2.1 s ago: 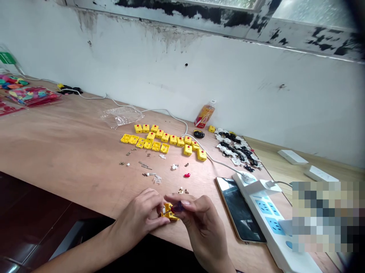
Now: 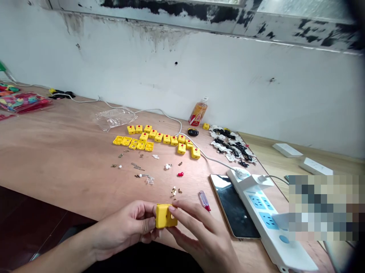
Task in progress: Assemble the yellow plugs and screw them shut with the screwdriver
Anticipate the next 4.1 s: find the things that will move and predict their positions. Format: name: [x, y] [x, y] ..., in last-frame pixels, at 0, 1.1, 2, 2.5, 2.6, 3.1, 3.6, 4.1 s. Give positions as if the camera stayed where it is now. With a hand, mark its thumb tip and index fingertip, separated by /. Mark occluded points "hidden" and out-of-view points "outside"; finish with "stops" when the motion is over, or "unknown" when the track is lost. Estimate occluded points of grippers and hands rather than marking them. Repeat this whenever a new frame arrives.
screwdriver with clear and red handle: [205, 202] [205, 202] [210, 192] [208, 193] [208, 193] [206, 193] [221, 205] [212, 227]
left hand: [166, 217]/[166, 223] [162, 226]/[165, 221] [123, 145]/[127, 146] [126, 148]/[126, 151] [125, 148]/[126, 150] [127, 148]/[126, 150] [132, 153]/[131, 152] [168, 218]/[172, 209]
right hand: [177, 224]/[169, 210] [179, 220]/[174, 207] [208, 200]/[210, 186] [206, 201]/[208, 186] [207, 201]/[209, 186] [205, 200]/[204, 186] [219, 207]/[235, 196] [211, 229]/[237, 229]

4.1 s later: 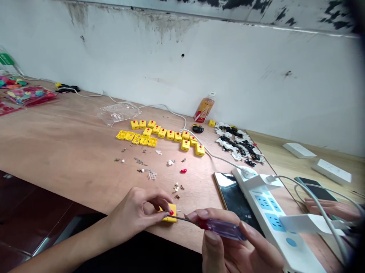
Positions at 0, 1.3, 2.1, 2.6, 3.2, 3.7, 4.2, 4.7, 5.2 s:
screwdriver with clear and red handle: [216, 226] [183, 210] [181, 209] [177, 203] [178, 207] [178, 204] [176, 209] [179, 208] [176, 209]
left hand: [169, 215]/[173, 206] [167, 214]/[174, 210] [169, 215]/[171, 215] [170, 224]/[172, 214] [169, 221]/[169, 219] [168, 229]/[171, 211] [169, 234]/[171, 214] [162, 221]/[171, 219] [163, 229]/[174, 209]
right hand: [214, 228]/[243, 230] [189, 217]/[192, 204] [186, 219]/[189, 206] [179, 212]/[181, 198] [175, 209]/[188, 209] [177, 211]/[184, 205] [177, 211]/[185, 210] [176, 209]/[186, 207] [177, 211]/[188, 207]

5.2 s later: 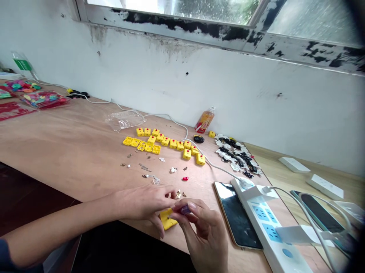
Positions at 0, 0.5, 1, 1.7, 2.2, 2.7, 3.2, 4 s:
yellow plug body with red button: [168, 220] [181, 154] stops
screwdriver with clear and red handle: [184, 210] [237, 214] [206, 187] [209, 189] stops
yellow plug cover: [167, 218] [181, 153] stops
left hand: [167, 233]/[177, 214] [184, 160]/[186, 146] [144, 164]/[144, 164] [125, 178]/[130, 167] [122, 174]/[126, 164] [122, 174]/[126, 164] [132, 177]/[142, 171] [167, 218]/[175, 216]
right hand: [182, 214]/[194, 208] [226, 212]/[253, 209] [203, 198]/[198, 190] [181, 204]/[182, 191] [185, 207]/[181, 207] [187, 207]/[182, 207] [192, 211]/[179, 210] [180, 222]/[176, 218]

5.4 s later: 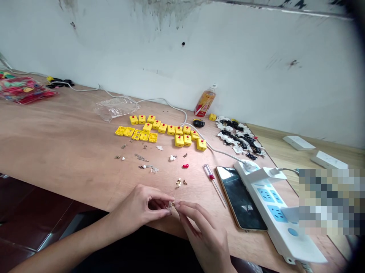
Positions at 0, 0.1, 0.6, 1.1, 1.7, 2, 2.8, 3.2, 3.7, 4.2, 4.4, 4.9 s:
small brass contact assembly: [172, 206] [172, 205] [171, 206] [167, 204] [168, 202] [168, 201] [169, 204] [171, 207] [169, 208] [166, 208] stops
small brass contact clip: [179, 183] [179, 183] [179, 183] [179, 183] [178, 184] [178, 187] [172, 207] [174, 212] [169, 210] [168, 211] stops
left hand: [170, 212]/[177, 204] [171, 212]/[178, 204] [171, 214]/[177, 206] [172, 216]/[169, 207] [171, 213]/[172, 205] [171, 211]/[172, 205] [172, 212]/[174, 205] [173, 217]/[174, 207] [171, 217]/[173, 208] [167, 215]/[168, 207] [168, 213]/[164, 208] [167, 209]/[163, 209]
right hand: [182, 213]/[174, 208] [181, 214]/[172, 208] [183, 208]/[176, 207] [190, 185]/[181, 178] [184, 190]/[180, 184] [185, 190]/[178, 186] [179, 210]/[172, 211] [184, 211]/[175, 219] [182, 214]/[171, 216] [175, 217]/[167, 219] [175, 214]/[167, 215] [170, 213]/[166, 207]

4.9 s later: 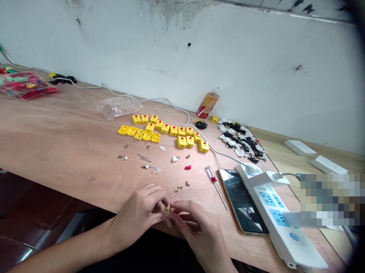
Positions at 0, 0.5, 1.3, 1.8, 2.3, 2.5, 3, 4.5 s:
left hand: [169, 211]/[166, 211] [140, 181]/[144, 176] [119, 154]/[121, 159] [123, 157]/[126, 151] [123, 161]/[127, 162] [122, 160]/[127, 160] [122, 159]/[129, 160] [142, 168]/[147, 166]
right hand: [173, 215]/[169, 208] [176, 211]/[172, 203] [169, 183]/[153, 171] [172, 178]/[162, 167] [172, 175]/[161, 168] [169, 175]/[161, 167] [155, 173]/[149, 169] [179, 193]/[170, 190]

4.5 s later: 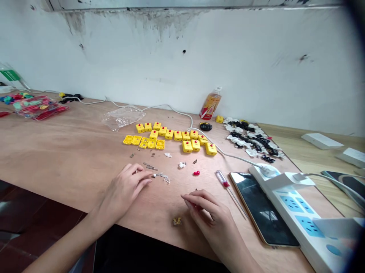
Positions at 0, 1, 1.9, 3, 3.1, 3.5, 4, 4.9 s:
small white plastic piece with metal pin: [154, 175] [164, 182] [185, 216] [190, 222] [200, 215] [208, 209] stops
white plastic button base: [181, 165] [181, 165] [181, 165] [181, 165] [181, 165] [182, 164] [181, 177] [183, 208]
small red button: [195, 174] [195, 174] [195, 174] [195, 174] [195, 174] [195, 174] [192, 177] [181, 207]
left hand: [148, 178]/[153, 175] [161, 182]/[164, 184] [186, 219]/[190, 215] [188, 219]/[186, 205] [185, 212]/[185, 205] [183, 168]/[182, 167] [184, 180]/[183, 177] [187, 213]/[187, 208]
right hand: [189, 203]/[180, 200] [191, 207]/[185, 207] [193, 217]/[189, 219] [196, 223]/[191, 222] [202, 217]/[199, 217] [210, 189]/[204, 187] [196, 181]/[191, 181] [210, 214]/[200, 204]

